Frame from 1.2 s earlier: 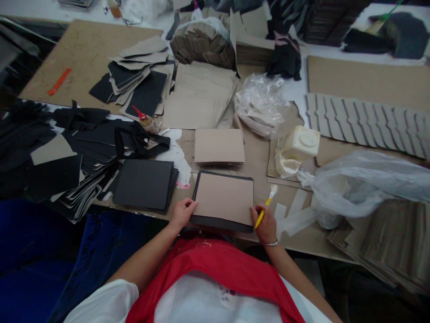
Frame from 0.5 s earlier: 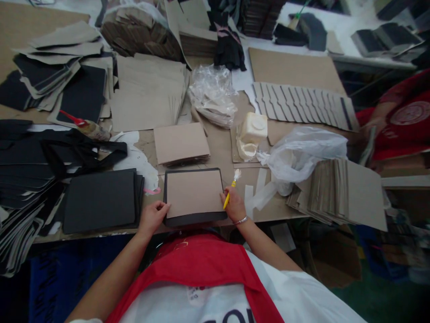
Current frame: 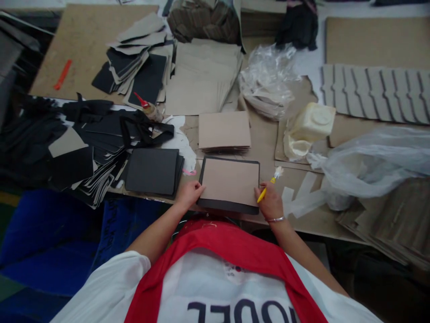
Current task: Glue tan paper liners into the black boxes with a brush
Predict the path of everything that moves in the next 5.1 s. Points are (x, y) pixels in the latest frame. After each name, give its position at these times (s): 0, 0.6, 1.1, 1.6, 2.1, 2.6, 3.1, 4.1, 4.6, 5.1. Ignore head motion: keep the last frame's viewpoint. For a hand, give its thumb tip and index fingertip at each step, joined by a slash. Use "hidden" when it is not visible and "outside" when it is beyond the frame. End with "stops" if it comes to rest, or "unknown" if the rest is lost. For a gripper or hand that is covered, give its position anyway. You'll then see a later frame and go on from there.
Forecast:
yellow-handled glue brush: (267, 188) (282, 178) (253, 167) (324, 187) (298, 205) (298, 198) (301, 200) (276, 197) (306, 185) (273, 174)
white tape strip: hidden hidden hidden (289, 212) (289, 212) (290, 211) (282, 204) (250, 176) (223, 178) (237, 185)
left hand: (204, 186)/(202, 191) (208, 188)/(216, 183) (209, 191)/(217, 186) (219, 191)/(221, 188) (235, 203)/(238, 198) (240, 201)/(243, 195) (246, 203)/(250, 196) (255, 160)/(253, 163) (233, 152)/(229, 156) (241, 189)/(237, 190)
right hand: (258, 189)/(262, 185) (272, 176)/(275, 168) (247, 163)/(245, 166) (319, 180)/(310, 177) (287, 206)/(291, 202) (291, 201)/(288, 195) (289, 201)/(287, 197) (252, 205)/(262, 197) (294, 190)/(298, 183) (259, 177)/(261, 176)

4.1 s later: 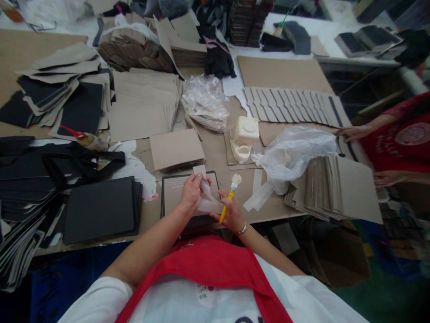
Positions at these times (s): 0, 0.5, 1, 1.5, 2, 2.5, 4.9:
yellow-handled glue brush: (229, 199) (251, 181) (221, 180) (219, 176) (218, 172) (211, 172) (123, 187)
black rectangular panel: (99, 208) (99, 208) (99, 208) (99, 208) (99, 208) (99, 208) (91, 211)
white tape strip: (204, 187) (176, 197) (194, 199) (187, 181) (188, 180) (192, 179) (192, 179)
left hand: (203, 172)/(203, 175) (179, 170)/(178, 174) (197, 201)/(195, 204) (167, 184)/(167, 188) (167, 183)/(166, 189) (184, 189)/(186, 177) (75, 230)/(78, 228)
right hand: (213, 213)/(218, 203) (245, 188)/(246, 181) (210, 186)/(213, 185) (210, 177)/(213, 174) (209, 176)/(211, 172) (201, 180)/(200, 176) (110, 198)/(112, 189)

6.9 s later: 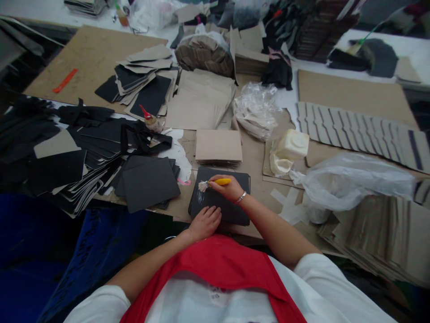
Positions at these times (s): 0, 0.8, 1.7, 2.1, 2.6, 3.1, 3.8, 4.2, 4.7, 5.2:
yellow-handled glue brush: (215, 183) (262, 211) (243, 140) (216, 131) (252, 132) (272, 147) (261, 158) (262, 159) (277, 184) (264, 192)
tan paper liner: (219, 145) (219, 145) (219, 145) (219, 145) (219, 145) (219, 145) (219, 144) (224, 128) (232, 170) (225, 192)
left hand: (216, 221)/(221, 215) (214, 224)/(220, 216) (236, 168)/(236, 160) (235, 161)/(228, 154) (231, 159)/(229, 156) (226, 157)/(225, 154) (221, 155)/(222, 156) (218, 143)/(215, 144) (204, 171)/(205, 167) (200, 187)/(199, 190)
right hand: (210, 183)/(209, 183) (258, 207)/(256, 212) (238, 136)/(235, 139) (210, 132)/(209, 134) (249, 130)/(247, 133) (269, 142)/(266, 143) (254, 154)/(253, 154) (251, 155)/(256, 156) (263, 183)/(270, 181) (254, 192)/(256, 192)

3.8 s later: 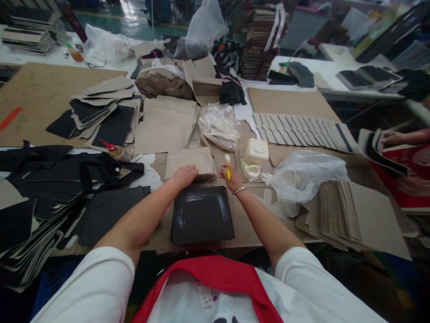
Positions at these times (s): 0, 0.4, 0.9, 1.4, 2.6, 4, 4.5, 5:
yellow-handled glue brush: (228, 170) (229, 172) (245, 193) (238, 202) (231, 200) (215, 192) (228, 192) (243, 196)
tan paper liner: (190, 162) (188, 149) (204, 188) (203, 210) stops
left hand: (193, 173)/(194, 174) (182, 167)/(180, 168) (173, 198)/(176, 191) (176, 211)/(176, 214) (176, 209)/(176, 214) (206, 222)/(208, 214) stops
right hand: (221, 167)/(221, 167) (217, 170)/(223, 169) (233, 194)/(239, 191) (229, 204)/(232, 202) (224, 203)/(225, 201) (217, 184)/(211, 188) (224, 189)/(224, 193) unknown

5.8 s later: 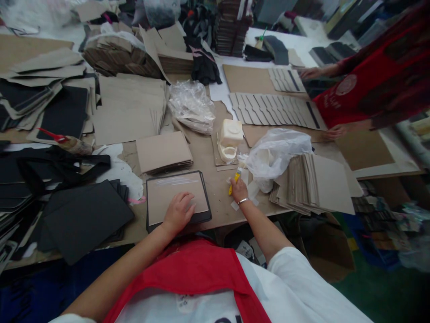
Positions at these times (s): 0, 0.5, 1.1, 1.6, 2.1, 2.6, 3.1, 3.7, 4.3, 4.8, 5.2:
yellow-handled glue brush: (234, 180) (210, 187) (196, 182) (193, 178) (198, 171) (196, 167) (204, 164) (205, 177) (200, 177) (197, 183) (212, 188)
black rectangular panel: (89, 221) (89, 221) (89, 221) (89, 221) (89, 221) (89, 221) (89, 221) (89, 221) (89, 215) (113, 204) (175, 198)
white tape strip: (235, 193) (198, 189) (183, 188) (170, 190) (171, 182) (171, 180) (173, 179) (173, 179) (173, 179) (173, 179) hidden
left hand: (193, 204)/(195, 197) (201, 188)/(199, 188) (180, 192)/(177, 183) (156, 188)/(155, 189) (150, 184)/(151, 188) (152, 182)/(151, 188) (151, 182)/(147, 181) (147, 199)/(138, 186) (73, 227)/(40, 231) (56, 220)/(59, 216) (149, 205)/(150, 206)
right hand: (234, 183)/(230, 181) (203, 192)/(199, 190) (186, 197)/(186, 189) (182, 196)/(184, 186) (190, 176)/(192, 173) (188, 175)/(190, 171) (194, 173)/(196, 168) (197, 186)/(197, 180) (192, 185)/(194, 178) (188, 190)/(189, 182) (201, 192)/(205, 187)

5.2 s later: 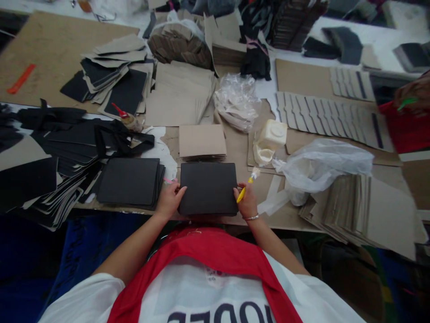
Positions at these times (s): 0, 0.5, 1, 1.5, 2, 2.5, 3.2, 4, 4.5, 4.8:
yellow-handled glue brush: (247, 187) (260, 176) (213, 177) (199, 185) (237, 170) (249, 201) (195, 131) (224, 135) (257, 146) (254, 149)
tan paper liner: (202, 140) (202, 140) (202, 140) (202, 140) (202, 140) (202, 140) (202, 140) (202, 140) (203, 140) (205, 113)
left hand: (186, 188)/(185, 189) (198, 200)/(197, 188) (205, 215)/(209, 208) (207, 217)/(210, 208) (207, 213)/(213, 204) (208, 214)/(214, 206) (215, 157)/(211, 150) (208, 154)/(208, 147) (206, 154)/(205, 150) (197, 134)/(198, 133)
right hand: (235, 188)/(239, 184) (251, 174)/(252, 166) (212, 174)/(208, 177) (196, 184)/(194, 186) (232, 167)/(231, 171) (243, 197)/(242, 201) (189, 131)/(192, 133) (222, 137)/(221, 135) (249, 146)/(248, 141) (246, 145)/(246, 147)

